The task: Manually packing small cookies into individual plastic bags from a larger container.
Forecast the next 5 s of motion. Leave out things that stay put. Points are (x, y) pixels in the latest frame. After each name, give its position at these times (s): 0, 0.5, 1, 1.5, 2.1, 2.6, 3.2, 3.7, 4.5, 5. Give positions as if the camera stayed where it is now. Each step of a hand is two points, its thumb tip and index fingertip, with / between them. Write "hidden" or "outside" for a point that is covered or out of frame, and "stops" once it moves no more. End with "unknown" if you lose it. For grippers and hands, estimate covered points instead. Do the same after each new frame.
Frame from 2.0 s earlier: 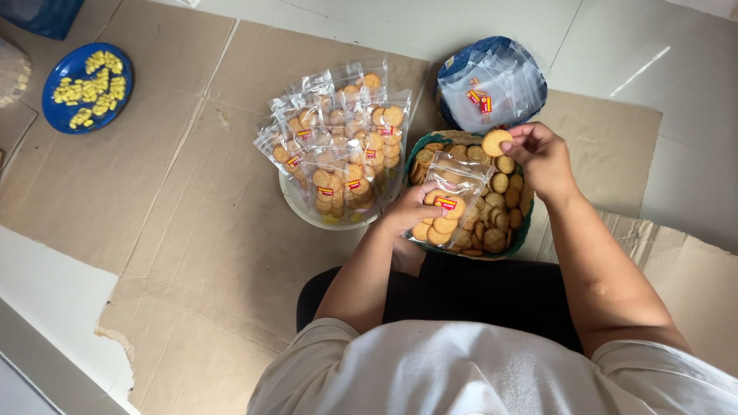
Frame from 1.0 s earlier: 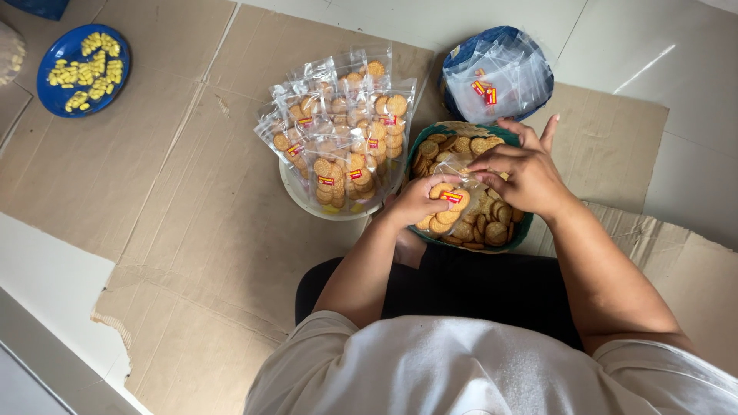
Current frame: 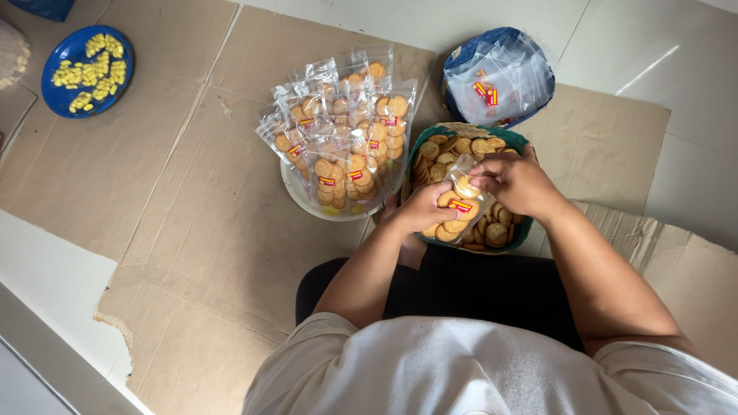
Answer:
clear zip bag of cookies: (458, 204) (458, 204) (443, 188) (439, 182) (435, 181) (439, 186) (443, 190) (451, 199) (447, 201) (448, 207)
round golden cookie: (467, 186) (458, 190) (435, 177) (427, 172) (424, 172) (429, 175) (434, 177) (444, 188) (445, 189) (454, 190)
round golden cookie: hidden hidden hidden hidden hidden (508, 153) (531, 125) (493, 146) (473, 173) (471, 197)
left hand: (464, 214)/(467, 195) (465, 215)/(468, 191) (452, 192)/(451, 177) (446, 185)/(440, 168) (443, 184)/(438, 168) (447, 190)/(443, 173) (449, 194)/(450, 176) (457, 209)/(458, 189) (460, 210)/(455, 194) (460, 213)/(459, 197)
right hand: (474, 182)/(475, 177) (470, 191)/(471, 183) (493, 139)/(499, 125) (471, 213)/(472, 208) (466, 204)/(468, 203) (509, 154)/(513, 148) (536, 126)/(540, 122) (499, 147)/(505, 133) (478, 176)/(479, 172) (475, 192)/(474, 186)

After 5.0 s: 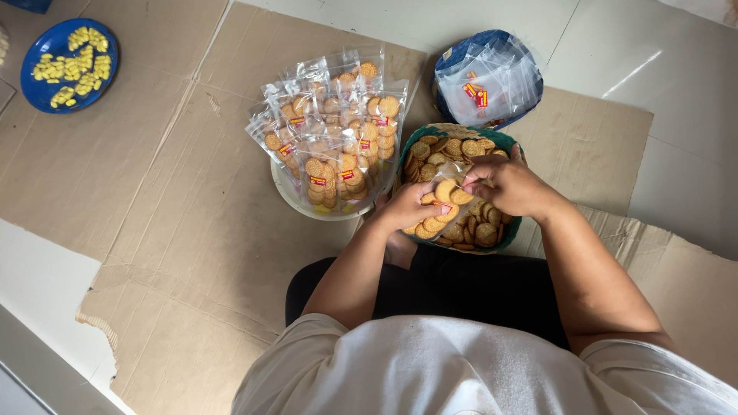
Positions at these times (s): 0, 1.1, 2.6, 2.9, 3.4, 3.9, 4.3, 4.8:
clear zip bag of cookies: (439, 206) (438, 210) (444, 215) (457, 219) (455, 214) (450, 210) (446, 208) (444, 215)
left hand: (452, 212)/(451, 196) (452, 208)/(448, 190) (428, 179)/(428, 182) (434, 185)/(430, 190) (433, 178)/(433, 182) (448, 173)/(447, 177) (448, 174)/(446, 172) (450, 179)/(448, 181)
right hand: (466, 191)/(466, 186) (452, 193)/(453, 186) (468, 180)/(466, 181) (474, 177)/(472, 179) (475, 175)/(472, 180) (466, 172)/(463, 175) (462, 169)/(460, 175) (448, 180)/(450, 181)

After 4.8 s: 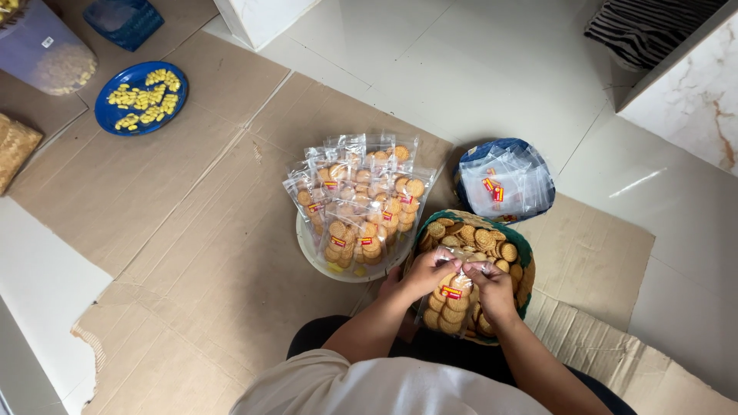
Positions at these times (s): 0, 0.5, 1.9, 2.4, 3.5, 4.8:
clear zip bag of cookies: (451, 295) (451, 291) (466, 291) (464, 290) (459, 291) (465, 293)
right hand: (459, 264)/(460, 264) (467, 263)/(469, 264) (489, 253)/(486, 262) (495, 256)/(489, 262) (483, 253)/(477, 262) (490, 257)/(491, 266)

